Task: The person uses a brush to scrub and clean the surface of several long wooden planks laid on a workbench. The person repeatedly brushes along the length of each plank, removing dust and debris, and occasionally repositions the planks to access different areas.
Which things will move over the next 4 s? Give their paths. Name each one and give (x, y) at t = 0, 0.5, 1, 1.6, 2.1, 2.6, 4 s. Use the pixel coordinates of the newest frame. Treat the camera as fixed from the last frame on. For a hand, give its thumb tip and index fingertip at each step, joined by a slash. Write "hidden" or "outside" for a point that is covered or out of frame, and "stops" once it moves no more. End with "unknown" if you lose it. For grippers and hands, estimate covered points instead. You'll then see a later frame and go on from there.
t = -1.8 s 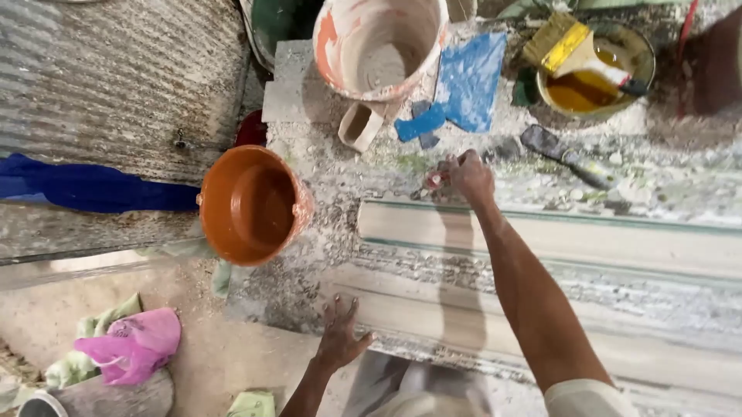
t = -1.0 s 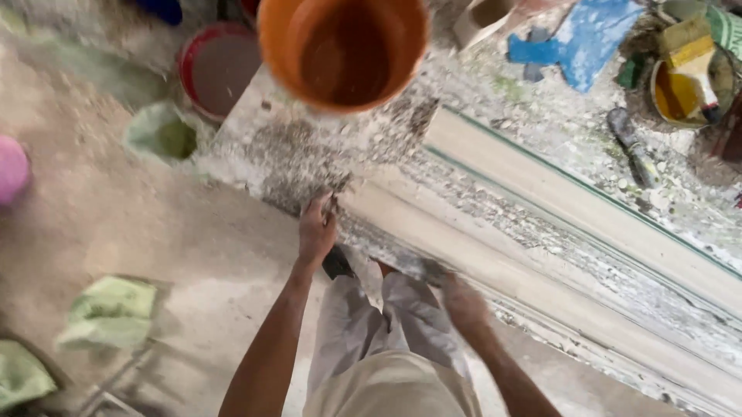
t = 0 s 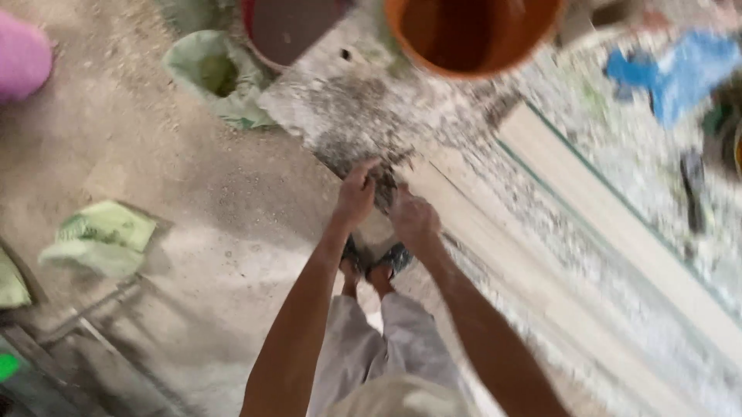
red-handled metal scraper: (399, 206) (432, 251) (443, 327) (497, 327) (554, 376) (503, 322) (544, 358)
left hand: (370, 178)/(379, 157) (393, 185)/(391, 161) (452, 204)/(478, 194) (447, 207)/(472, 198) (504, 251)/(527, 245) (548, 304)/(568, 308) (521, 281)/(541, 290)
right hand: (406, 199)/(412, 191) (426, 255)/(428, 245) (477, 314)/(479, 306) (531, 331)/(518, 319) (590, 377)/(561, 353) (512, 325)/(529, 327) (558, 377)/(560, 368)

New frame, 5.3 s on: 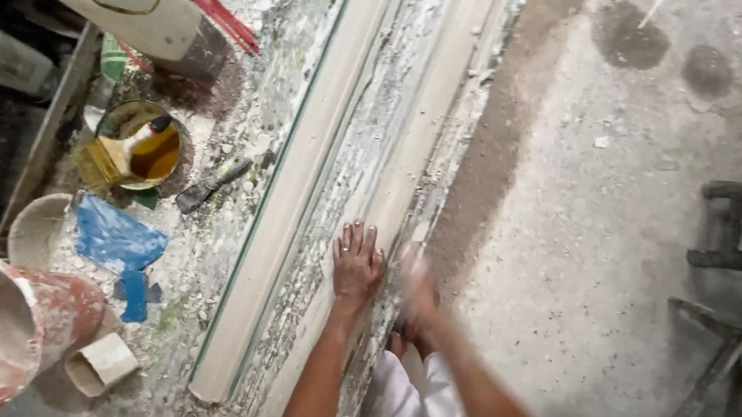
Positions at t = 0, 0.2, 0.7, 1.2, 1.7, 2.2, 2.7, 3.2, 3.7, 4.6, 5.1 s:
red-handled metal scraper: (409, 278) (454, 166) (474, 118) (496, 90) (464, 161) (442, 203) (501, 53) (442, 227) (452, 157) (524, 48) outside
left hand: (378, 251)/(374, 226) (379, 252)/(375, 227) (381, 254)/(375, 230) (379, 249)/(372, 224) (383, 250)/(376, 224) (406, 180)/(398, 150) (424, 132)/(425, 110) (414, 134)/(412, 122) (408, 136)/(411, 130) (424, 110)/(418, 99) (464, 43)/(458, 23)
right hand: (407, 242)/(399, 249) (461, 141)/(449, 139) (472, 82)/(463, 104) (487, 67)/(482, 88) (466, 125)/(460, 140) (442, 166)/(441, 166) (503, 47)/(496, 32) (437, 202)/(427, 214) (466, 134)/(454, 142) outside/(531, 17) outside

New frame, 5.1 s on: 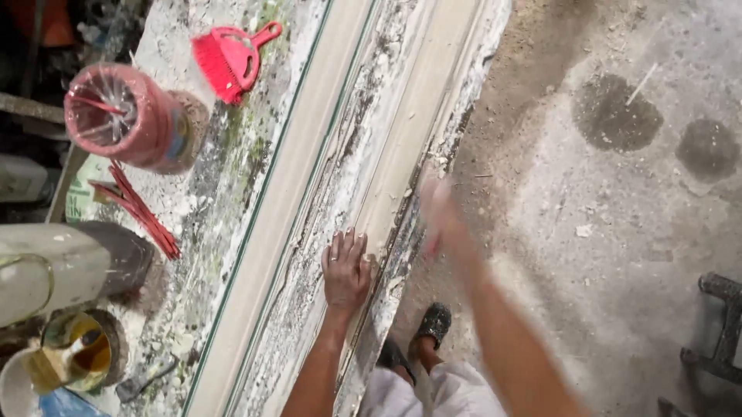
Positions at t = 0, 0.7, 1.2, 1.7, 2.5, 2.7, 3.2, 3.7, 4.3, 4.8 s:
red-handled metal scraper: (432, 211) (474, 99) (483, 21) outside (490, 46) (441, 180) (446, 169) (468, 86) outside (478, 72)
left hand: (368, 261)/(363, 236) (368, 259)/(362, 233) (371, 258)/(366, 233) (378, 246)/(364, 225) (429, 74)/(427, 56) (424, 77)/(421, 59) (421, 82)/(420, 65) (423, 87)/(424, 72) (425, 82)/(424, 66) outside
right hand: (441, 180)/(431, 189) (466, 68)/(463, 80) outside/(477, 21) outside (507, 8)/(494, 29) (451, 154)/(452, 155) (450, 136)/(440, 150) (487, 50)/(467, 61) outside (476, 23)/(475, 34)

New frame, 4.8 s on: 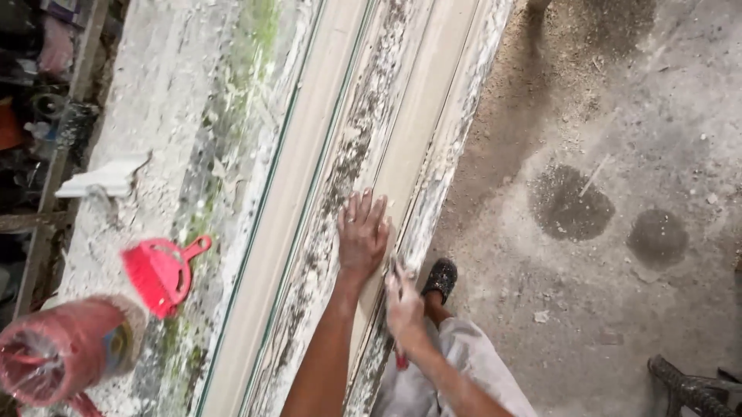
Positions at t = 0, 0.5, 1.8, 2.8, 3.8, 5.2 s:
red-handled metal scraper: (397, 313) (413, 261) (497, 39) (426, 249) (493, 18) outside
right hand: (394, 265)/(399, 252) (415, 217)/(413, 215) (483, 1)/(484, 21) (454, 204)/(442, 218) (503, 18)/(489, 28) outside

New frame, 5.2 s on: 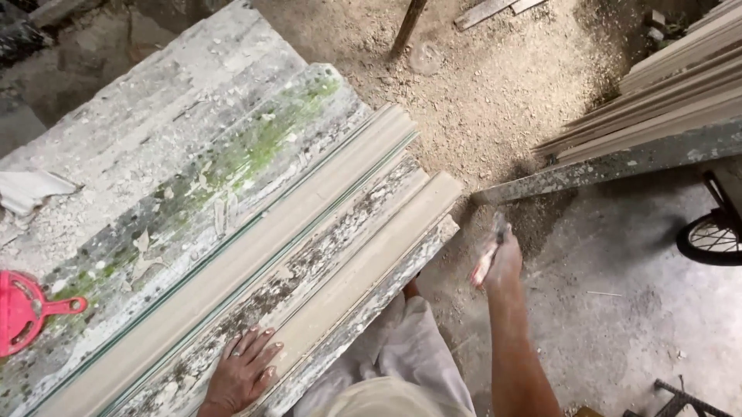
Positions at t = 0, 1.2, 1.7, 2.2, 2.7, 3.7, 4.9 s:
red-handled metal scraper: (489, 250) (497, 196) (482, 187) (495, 185) (462, 187) (485, 153) (406, 208)
left hand: (274, 366)/(282, 342) (458, 197)/(446, 165) (455, 202)/(446, 165) (457, 198)/(437, 163) (331, 275)/(303, 279) (320, 289)/(290, 298) (322, 304)/(301, 341)
right hand: (505, 222)/(491, 237) (487, 185)/(479, 203) (472, 178)/(468, 193) (481, 172)/(482, 194) (458, 195)/(449, 201) (465, 169)/(472, 165) (408, 223)/(395, 229)

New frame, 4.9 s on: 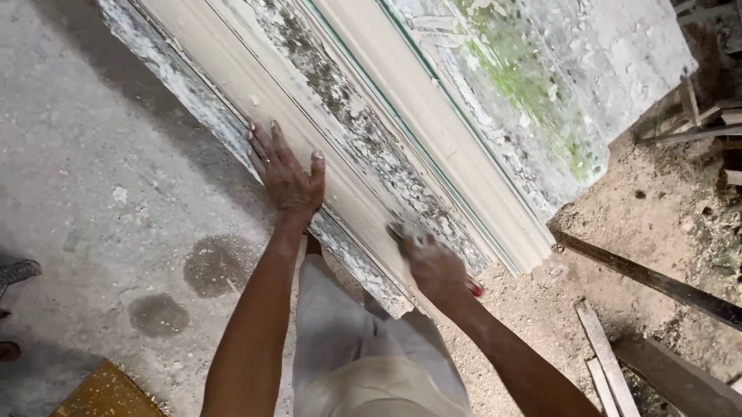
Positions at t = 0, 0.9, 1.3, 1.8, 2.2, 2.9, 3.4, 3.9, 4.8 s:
red-handled metal scraper: (434, 258) (376, 173) (318, 96) (320, 115) (357, 165) (296, 95) outside outside outside
left hand: (319, 149)/(275, 121) (310, 149)/(270, 122) (304, 150)/(268, 123) (292, 153)/(263, 125) outside outside outside outside outside
right hand: (415, 260)/(406, 243) (356, 181)/(340, 161) (323, 125)/(300, 103) (299, 114)/(291, 100) (329, 152)/(334, 141) (284, 78)/(257, 45) outside outside outside

